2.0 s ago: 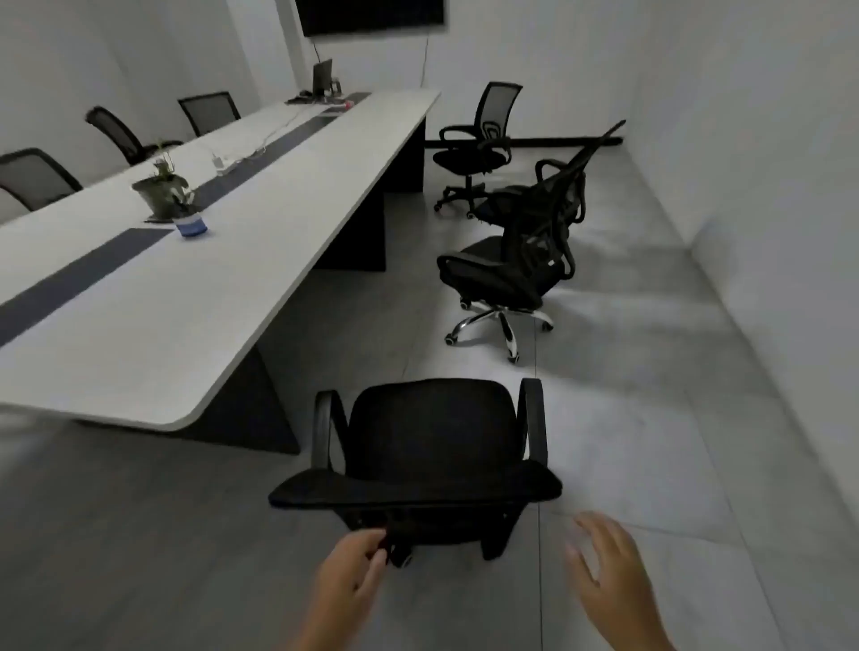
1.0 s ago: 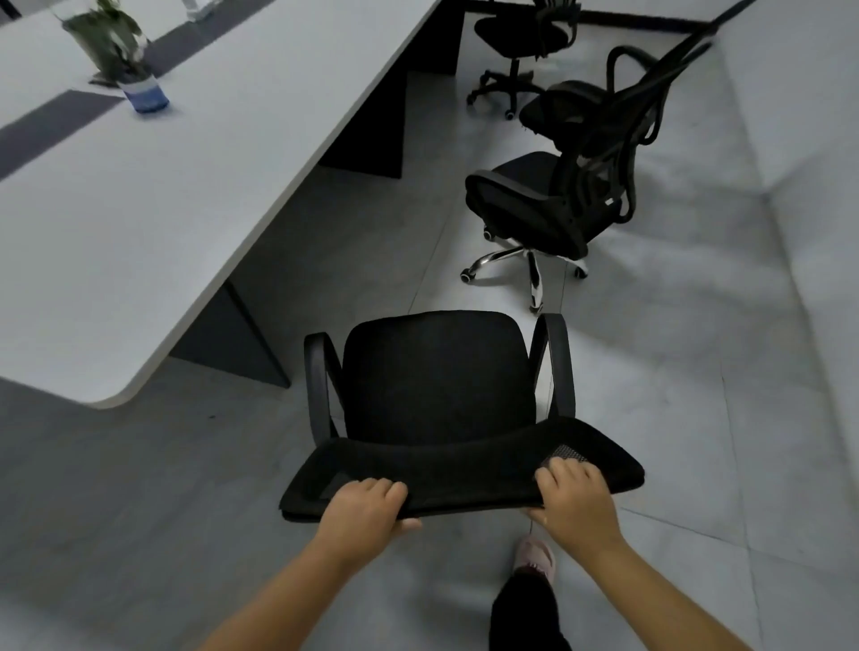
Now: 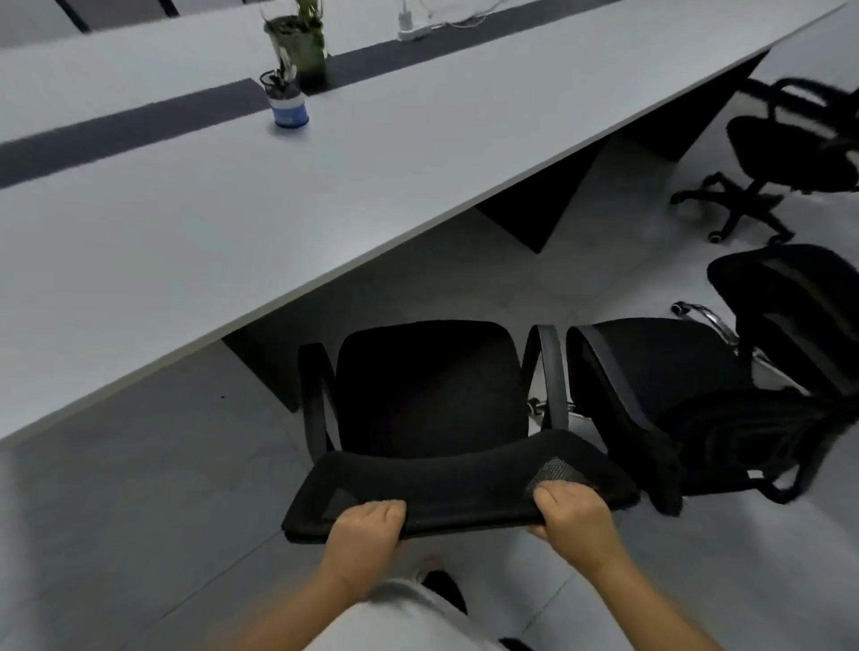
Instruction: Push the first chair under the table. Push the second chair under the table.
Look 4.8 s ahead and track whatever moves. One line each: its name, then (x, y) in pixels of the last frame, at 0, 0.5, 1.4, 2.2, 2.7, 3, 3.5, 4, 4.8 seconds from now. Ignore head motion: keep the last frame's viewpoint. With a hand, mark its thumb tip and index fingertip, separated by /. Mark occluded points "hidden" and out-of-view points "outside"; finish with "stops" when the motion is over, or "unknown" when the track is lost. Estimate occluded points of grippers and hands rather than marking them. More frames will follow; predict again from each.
black mesh office chair with black base: (440, 432) (455, 336) (400, 301) (384, 321) (398, 315) stops
left hand: (395, 557)/(400, 522) (464, 444)/(450, 394) (397, 345)/(382, 315) (367, 340)/(354, 295) (420, 284)/(412, 295) (505, 427)/(502, 437) (837, 616)/(831, 591) outside outside
right hand: (530, 550)/(541, 511) (536, 356)/(545, 351) (451, 264)/(461, 252) (426, 261)/(436, 247) (456, 263)/(464, 269) (548, 420)/(528, 444) outside outside outside

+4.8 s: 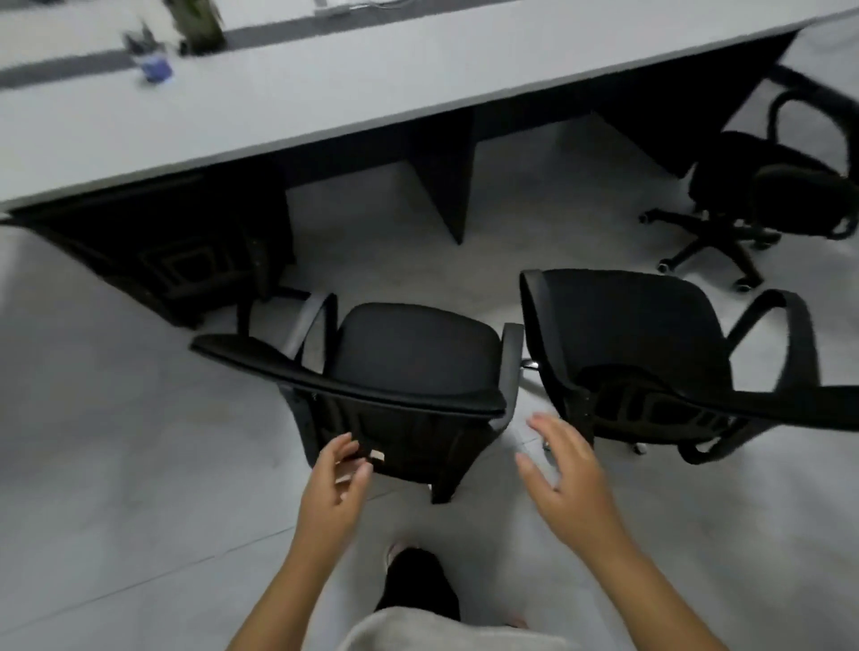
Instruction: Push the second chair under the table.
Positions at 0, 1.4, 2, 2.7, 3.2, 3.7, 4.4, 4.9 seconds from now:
black mesh office chair with white tag: (403, 389) (405, 277) (431, 221) (433, 219) (415, 232) (380, 201) (402, 170) (402, 163)
left hand: (371, 458)/(356, 430) (360, 184)/(346, 214) (392, 122)/(382, 144) (411, 123)/(396, 157) (397, 147)/(378, 175) (348, 114)/(330, 143) (374, 79)/(359, 108) (376, 87)/(359, 99)
right hand: (511, 448)/(515, 418) (422, 199)/(448, 211) (436, 115)/(459, 140) (457, 125)/(476, 141) (441, 142)/(463, 151) (397, 126)/(418, 126) (412, 75)/(433, 87) (413, 81)/(432, 85)

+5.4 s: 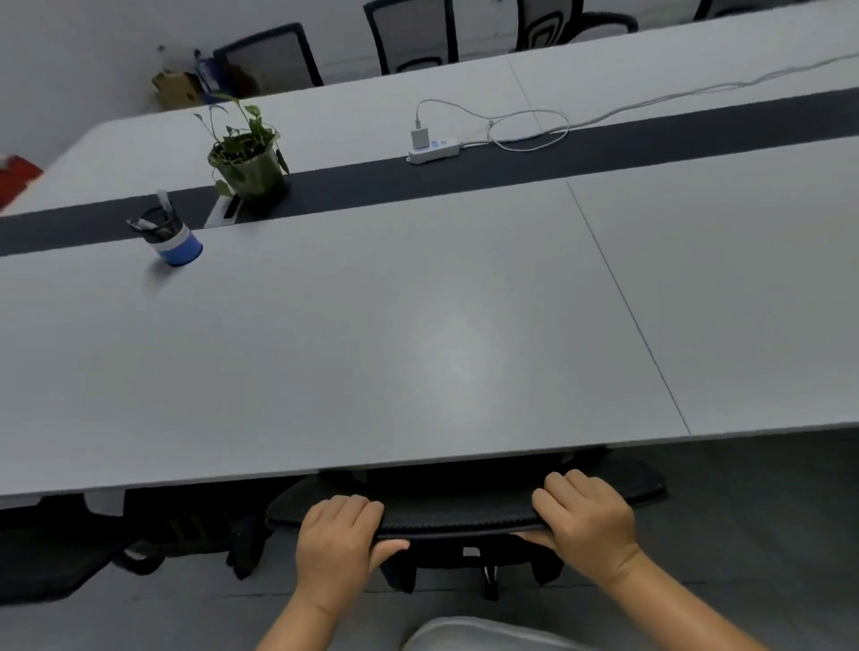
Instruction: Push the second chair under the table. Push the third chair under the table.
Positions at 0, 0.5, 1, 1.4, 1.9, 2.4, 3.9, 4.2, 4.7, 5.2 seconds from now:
left hand: (410, 523)/(377, 509) (446, 556)/(460, 539) outside outside unknown
right hand: (506, 512)/(550, 505) (544, 528)/(556, 511) outside unknown

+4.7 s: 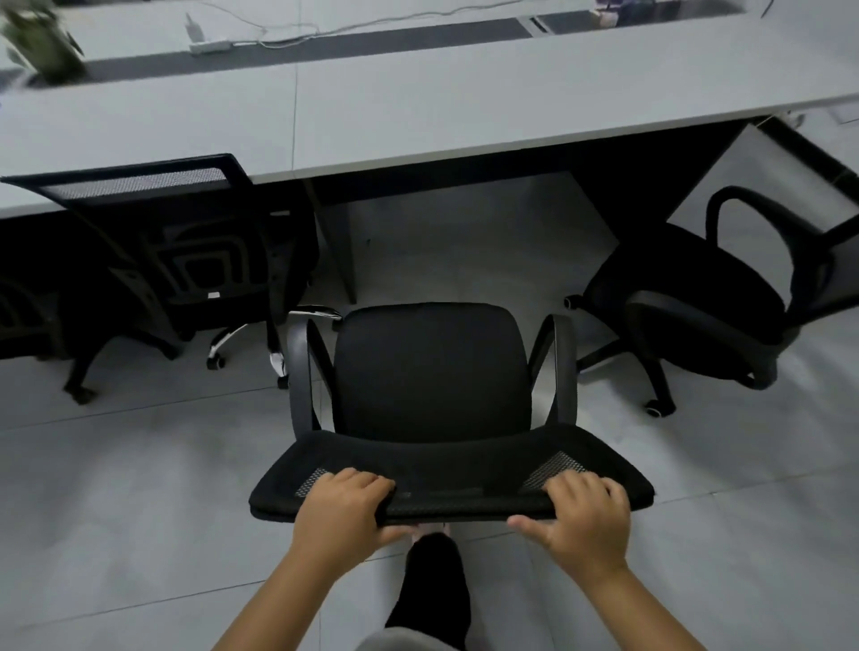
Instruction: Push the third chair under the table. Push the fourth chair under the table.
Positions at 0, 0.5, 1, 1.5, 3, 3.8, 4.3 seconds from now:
black mesh office chair with chrome base: (440, 416) (422, 334) (431, 290) (447, 251) (443, 213) (488, 205) (488, 205)
left hand: (419, 526)/(389, 506) (398, 334)/(365, 355) (401, 259)/(377, 278) (429, 187)/(411, 214) (431, 132)/(415, 148) (485, 273)/(495, 269) (686, 373)/(704, 372)
right hand: (512, 491)/(552, 501) (465, 329)/(508, 351) (457, 253)/(495, 276) (478, 191)/(510, 211) (475, 128)/(500, 152) (505, 289)/(532, 290) (787, 464)/(792, 474)

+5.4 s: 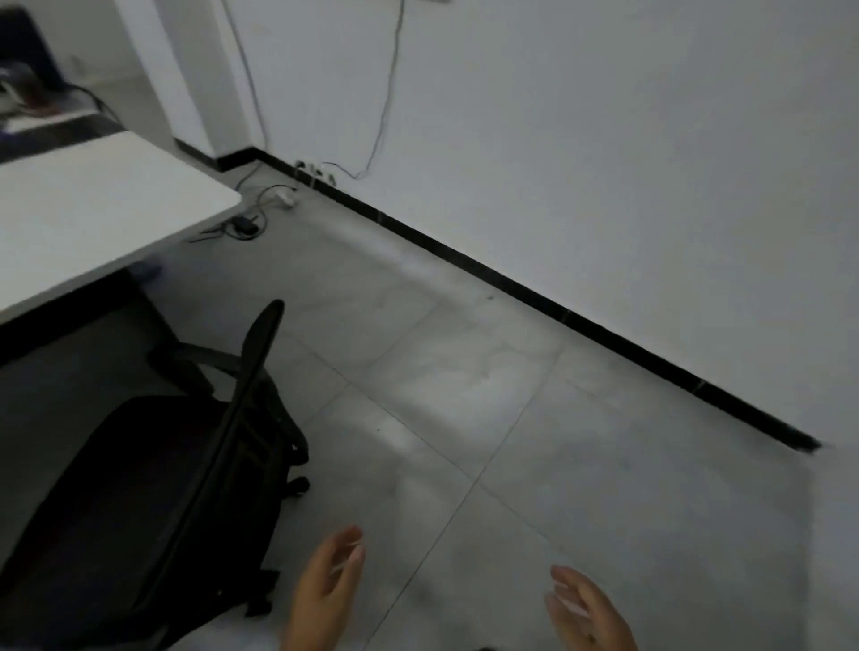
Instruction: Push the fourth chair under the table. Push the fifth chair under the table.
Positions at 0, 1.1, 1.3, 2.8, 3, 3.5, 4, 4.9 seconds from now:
black mesh office chair with black base: (168, 503) (183, 475) (185, 473) outside outside outside outside (54, 272)
left hand: (366, 552)/(368, 539) (197, 431)/(209, 470) (186, 434)/(194, 476) outside outside outside outside (221, 303)/(229, 297)
right hand: (532, 607)/(536, 583) (228, 368)/(253, 369) (217, 376)/(249, 372) outside outside outside outside (270, 312)/(295, 301)

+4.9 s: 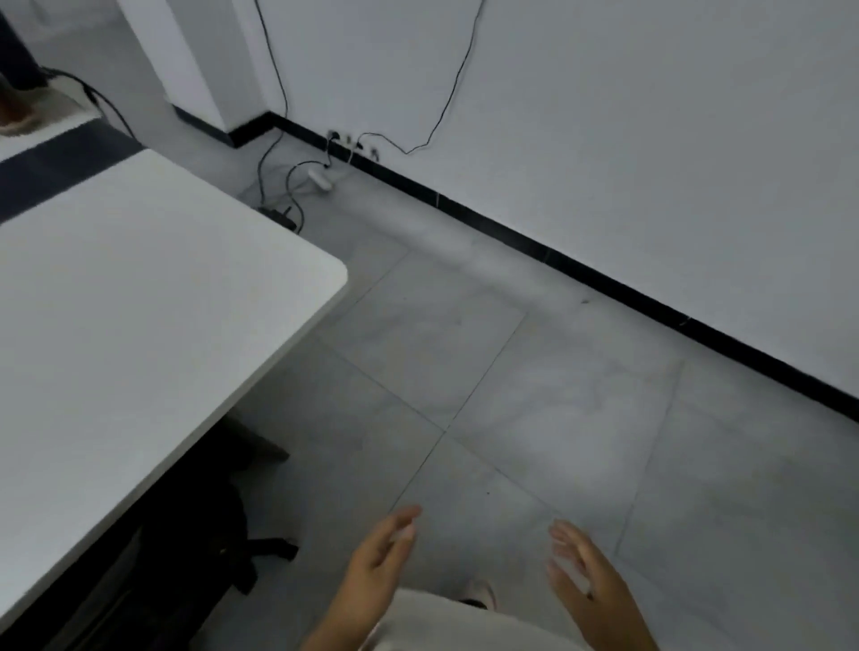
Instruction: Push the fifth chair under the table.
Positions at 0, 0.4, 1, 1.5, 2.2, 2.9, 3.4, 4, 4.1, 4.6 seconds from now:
left hand: (415, 529)/(424, 516) (468, 331)/(475, 312) (424, 152)/(419, 145) (368, 96)/(363, 82) (243, 22)/(239, 19) (127, 4)/outside outside outside outside outside
right hand: (519, 569)/(539, 525) (548, 324)/(556, 306) (482, 136)/(480, 126) (415, 74)/(410, 75) (282, 9)/(276, 9) outside outside outside outside outside

